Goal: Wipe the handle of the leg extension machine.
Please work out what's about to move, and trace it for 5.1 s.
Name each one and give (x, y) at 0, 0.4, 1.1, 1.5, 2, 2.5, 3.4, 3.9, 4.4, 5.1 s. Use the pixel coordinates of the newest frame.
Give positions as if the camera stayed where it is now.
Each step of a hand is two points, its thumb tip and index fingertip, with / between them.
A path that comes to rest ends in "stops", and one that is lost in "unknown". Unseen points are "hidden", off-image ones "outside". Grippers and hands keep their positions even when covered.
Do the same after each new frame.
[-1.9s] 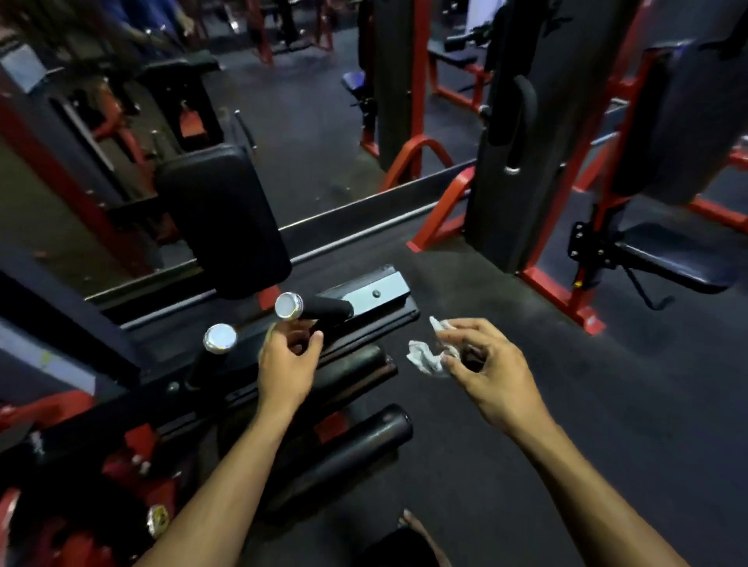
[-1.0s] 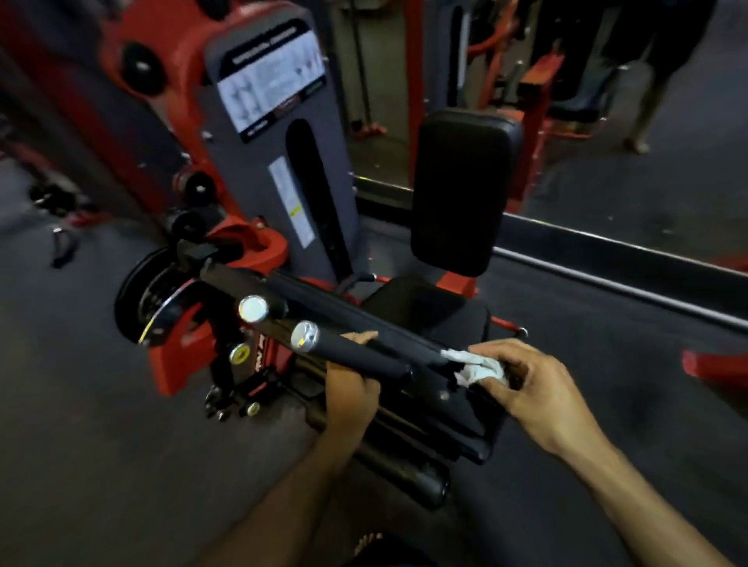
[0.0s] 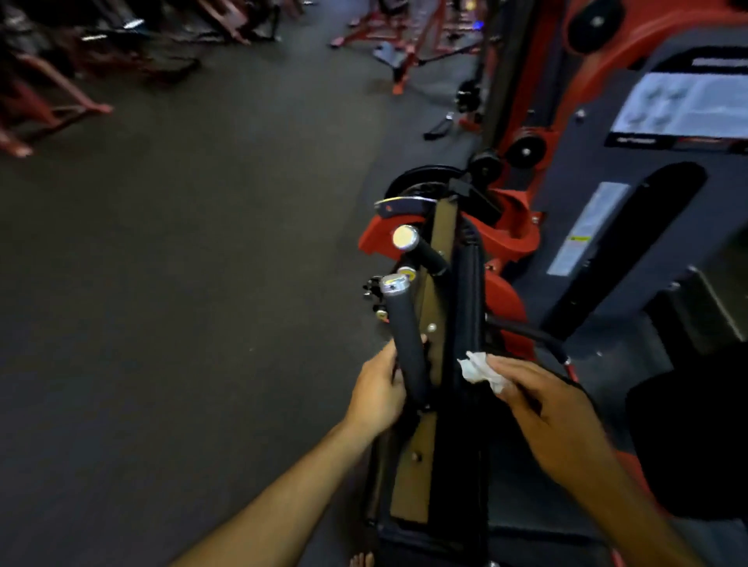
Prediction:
crumpled white wipe: (480, 371) (555, 370) (411, 271) (388, 292) (387, 292) (400, 301) (390, 282) (405, 364) (434, 383) (427, 357)
left hand: (397, 360)/(414, 341) (427, 377)/(415, 363) (433, 368)/(389, 361) (439, 394)/(406, 420) (442, 394)/(417, 433) (437, 399)/(414, 440) (409, 445)/(405, 453) (401, 455)/(400, 454) (416, 456)/(407, 461) (411, 454)/(402, 459)
right hand: (502, 385)/(485, 362) (548, 378)/(553, 362) (425, 269)/(404, 270) (392, 293)/(380, 298) (410, 301)/(407, 303) (411, 307)/(404, 307) (407, 310)/(396, 304) (430, 393)/(414, 380) (446, 390)/(419, 391) (434, 365)/(433, 360)

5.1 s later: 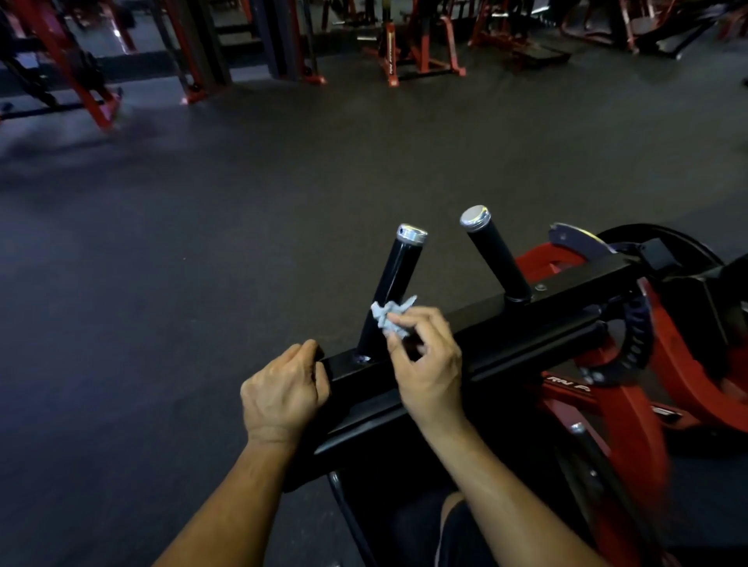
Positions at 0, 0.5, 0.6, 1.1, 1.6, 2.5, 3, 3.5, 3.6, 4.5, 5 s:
crumpled white wipe: (392, 316) (427, 254) (425, 255) (404, 260) (381, 266) (416, 276) (400, 330) (410, 287) (400, 312) (360, 322) (377, 265)
right hand: (393, 331)/(392, 321) (425, 260)/(425, 244) (418, 269)/(414, 248) (412, 238)/(390, 236) (401, 259)/(378, 253) (424, 271)/(423, 253) (398, 332)/(401, 313) (410, 296)/(410, 295) (403, 316)/(403, 316) (357, 331)/(357, 326) (382, 262)/(382, 261)

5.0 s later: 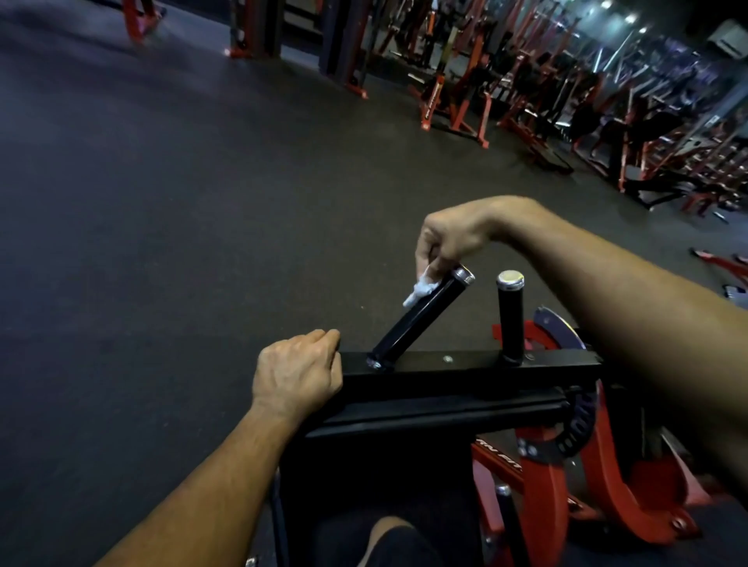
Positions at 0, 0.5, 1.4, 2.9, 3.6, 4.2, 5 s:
crumpled white wipe: (421, 289) (486, 274) (401, 309) (524, 342) (523, 338) (523, 318) (520, 294)
left hand: (329, 355)/(323, 362) (328, 354)/(323, 360) (327, 352)/(324, 357) (467, 393)/(448, 364) (474, 393)/(452, 362) (475, 391)/(454, 365) (486, 380)/(447, 354)
right hand: (427, 287)/(426, 287) (493, 289)/(485, 277) (415, 326)/(406, 315) (525, 347)/(521, 335) (528, 354)/(525, 334) (527, 320)/(516, 306) (531, 304)/(527, 282)

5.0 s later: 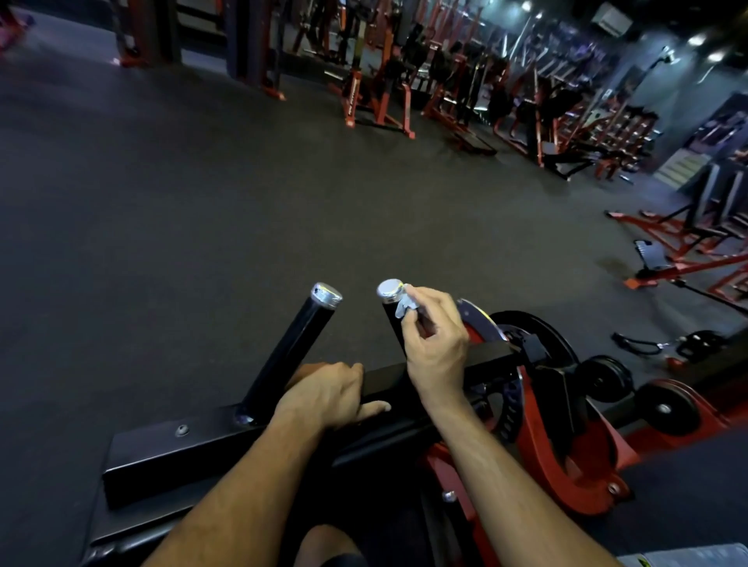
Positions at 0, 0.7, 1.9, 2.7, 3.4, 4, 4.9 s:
crumpled white wipe: (406, 304) (394, 313) (411, 309) (413, 320) (390, 331) (428, 346) (399, 307)
right hand: (419, 313)/(410, 290) (410, 330)/(393, 321) (424, 306)/(419, 300) (404, 307)/(402, 314) (389, 292)/(379, 311) (434, 345)/(424, 350) (410, 317)/(398, 292)

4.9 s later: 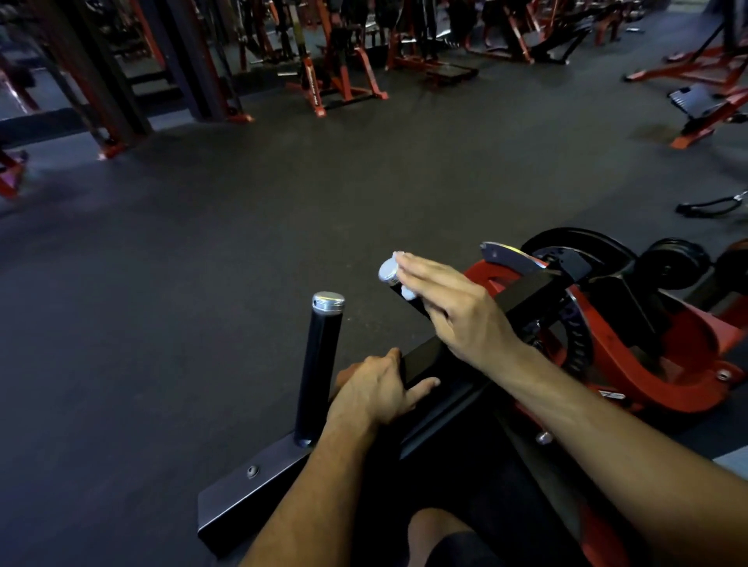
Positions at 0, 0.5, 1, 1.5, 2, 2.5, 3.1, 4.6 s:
crumpled white wipe: (407, 284) (431, 299) (452, 313) (457, 336) (424, 281) (403, 264) (483, 316) outside
left hand: (436, 379)/(395, 368) (436, 378)/(395, 370) (436, 378)/(396, 368) (435, 376)/(397, 365) (432, 375)/(403, 359) (430, 374)/(405, 361) (434, 381)/(433, 335) (550, 513)/(549, 488)

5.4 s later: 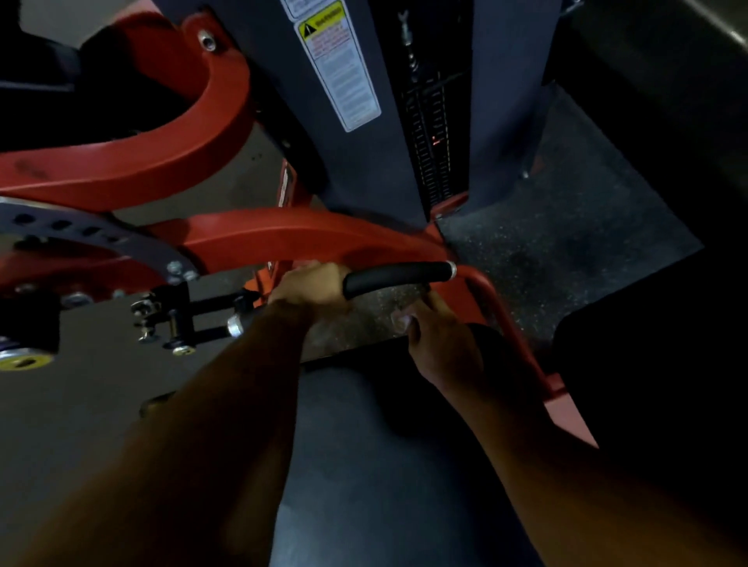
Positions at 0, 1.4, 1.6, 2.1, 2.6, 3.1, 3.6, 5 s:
crumpled white wipe: (403, 319) (444, 258) (431, 261) (428, 255) (428, 257) (423, 252) (393, 256) (432, 259)
right hand: (413, 319)/(408, 317) (432, 268)/(439, 264) (433, 265)/(437, 266) (431, 259)/(427, 263) (438, 257)/(430, 257) (433, 261)/(429, 264) (400, 264)/(393, 255) (431, 271)/(425, 263)

